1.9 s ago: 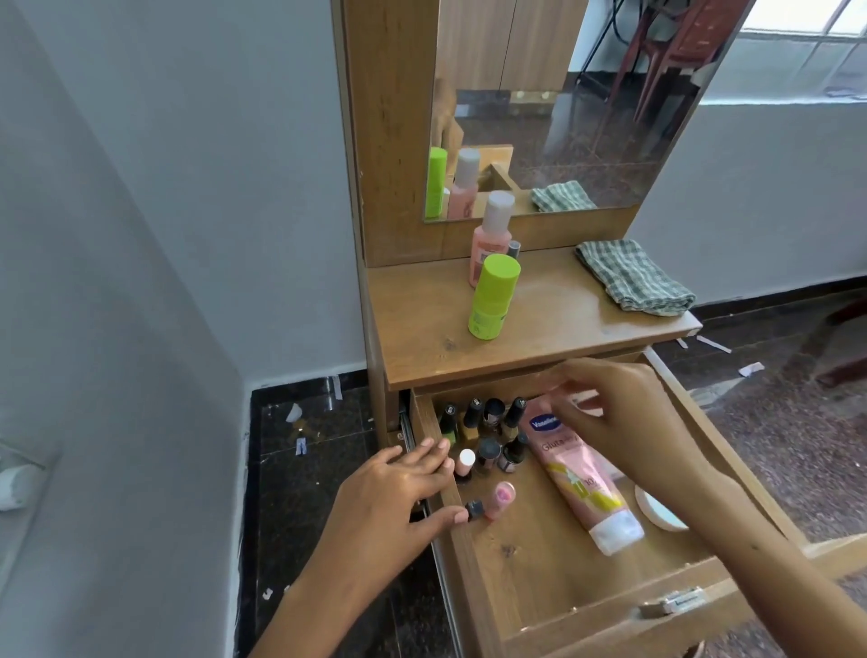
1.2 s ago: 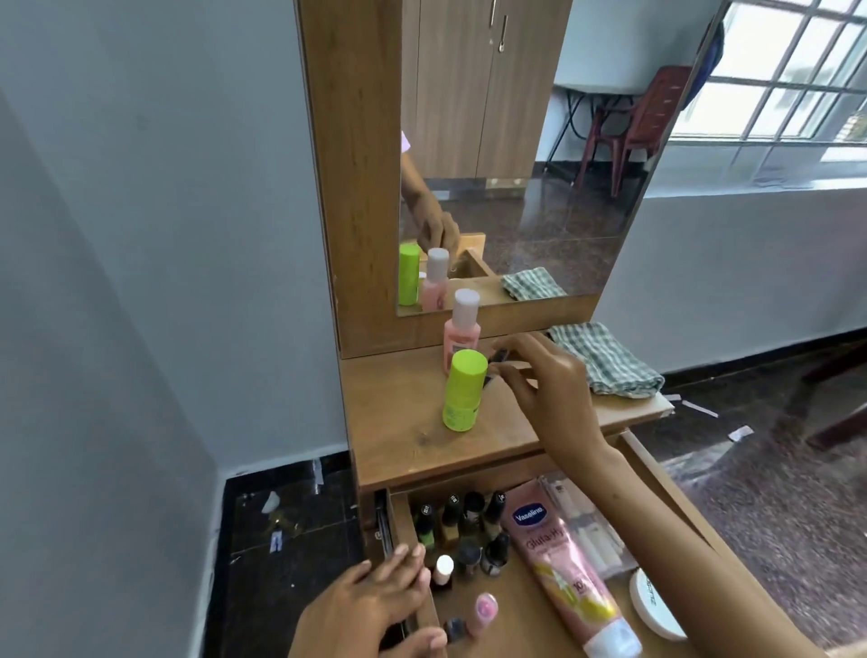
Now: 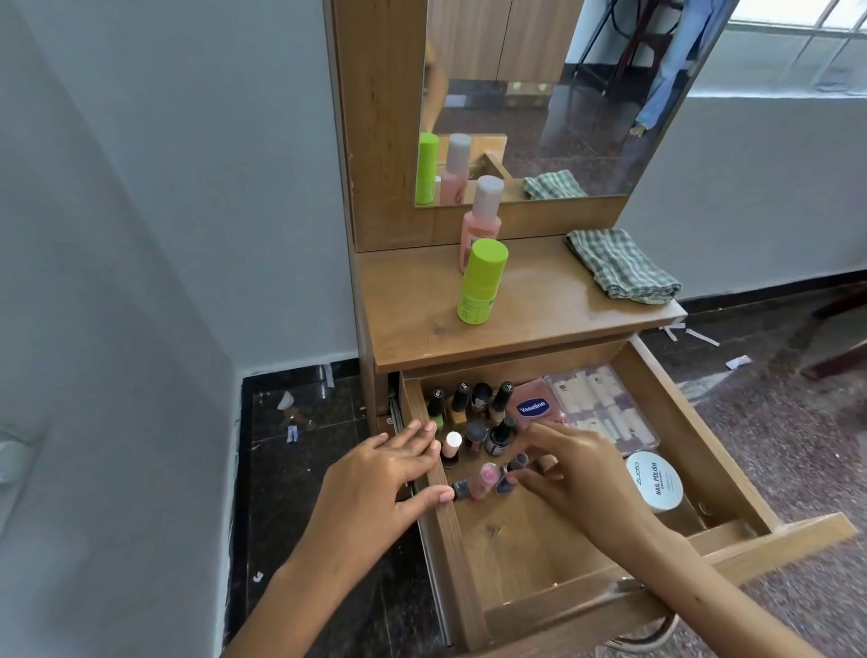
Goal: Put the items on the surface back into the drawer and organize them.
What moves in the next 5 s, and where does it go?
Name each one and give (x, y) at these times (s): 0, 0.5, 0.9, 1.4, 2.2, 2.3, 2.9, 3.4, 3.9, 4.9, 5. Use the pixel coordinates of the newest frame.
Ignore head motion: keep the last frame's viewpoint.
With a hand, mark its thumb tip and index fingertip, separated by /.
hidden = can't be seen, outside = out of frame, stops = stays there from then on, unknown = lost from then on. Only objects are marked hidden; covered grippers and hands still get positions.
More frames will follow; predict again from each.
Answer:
lime green bottle: (482, 282) (482, 282) (482, 282) (482, 282) (482, 282) (478, 284) (525, 481) (489, 545) (485, 535) (486, 528) (486, 528)
left hand: (459, 488)/(449, 432) (457, 492)/(449, 432) (459, 489)/(449, 441) (460, 488)/(449, 429) (446, 494)/(455, 417) (447, 493)/(457, 420) (467, 495)/(452, 426) (459, 488)/(450, 430) (461, 487)/(451, 430) (446, 494)/(457, 424) (455, 483)/(464, 421)
right hand: (511, 481)/(509, 461) (513, 487)/(504, 459) (510, 489)/(504, 468) (523, 502)/(506, 460) (472, 281)/(489, 225) (465, 277)/(479, 233) (533, 496)/(526, 442) (486, 573)/(476, 535) (482, 561)/(478, 528) (469, 246)/(498, 215) (471, 240)/(493, 219)

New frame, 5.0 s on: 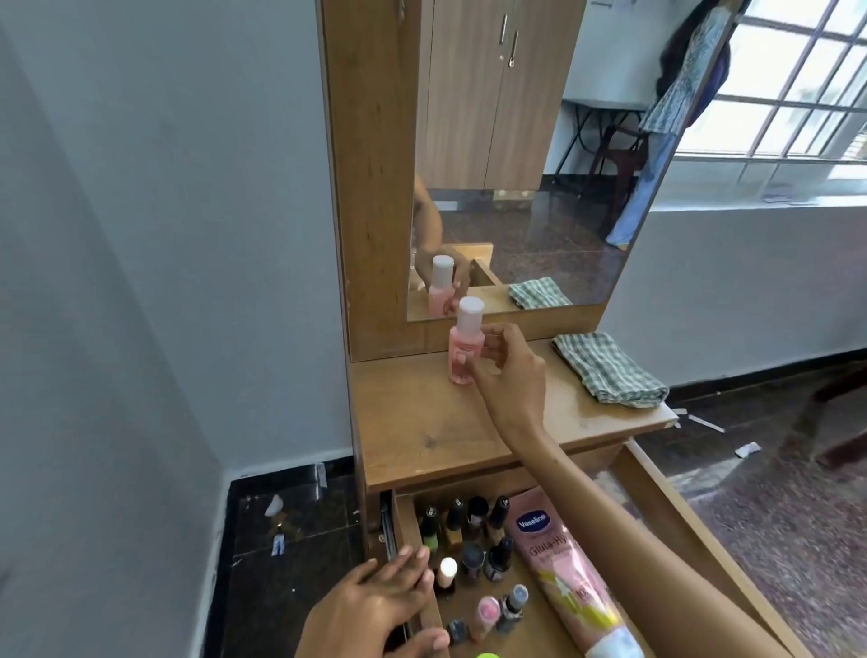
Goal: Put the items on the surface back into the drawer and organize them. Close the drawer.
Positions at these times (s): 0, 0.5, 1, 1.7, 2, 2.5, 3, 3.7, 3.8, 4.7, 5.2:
pink bottle with white cap: (466, 341) (553, 444) outside outside outside outside outside outside outside outside outside
left hand: (451, 628)/(461, 543) (457, 630)/(445, 567) (460, 636)/(445, 571) (455, 635)/(442, 569) (454, 634)/(441, 568) (453, 631)/(441, 570) (454, 632)/(440, 573) (461, 633)/(441, 572) (462, 634)/(440, 574) (456, 632)/(442, 569) outside/(454, 617)
right hand: (462, 353)/(481, 333) (553, 477)/(554, 436) outside outside outside outside outside/(597, 643) outside outside outside outside

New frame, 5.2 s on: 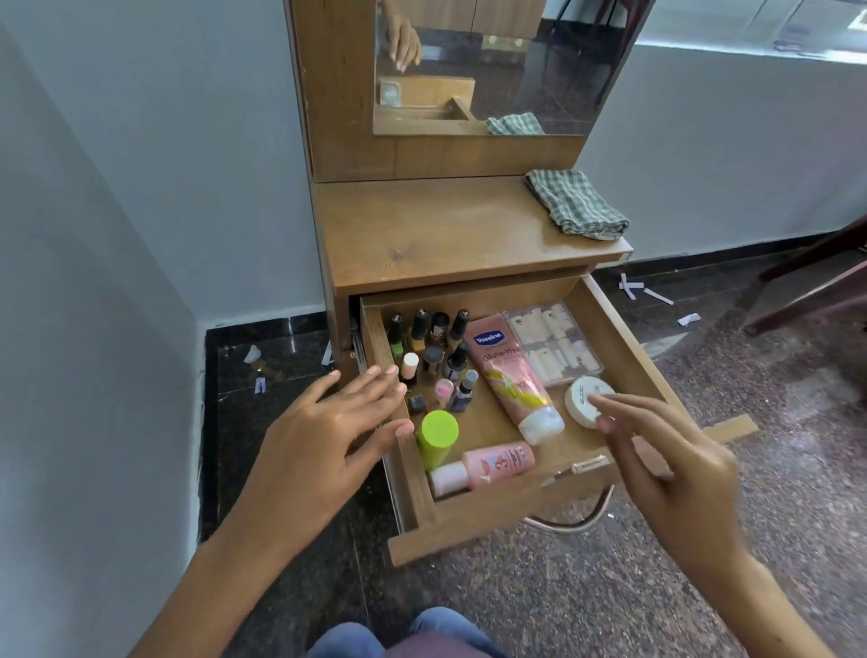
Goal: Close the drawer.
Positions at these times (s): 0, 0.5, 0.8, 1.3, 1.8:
wooden drawer: (522, 414) (533, 414) (520, 392) (491, 330) (479, 306)
left hand: (412, 420)/(410, 377) (449, 598)/(448, 524) (439, 558)/(432, 483) (430, 415)/(391, 338) (413, 372)/(387, 291)
right hand: (612, 426)/(597, 404) (561, 571)/(564, 512) (546, 540)/(545, 484) (496, 413)/(498, 367) (473, 364)/(475, 321)

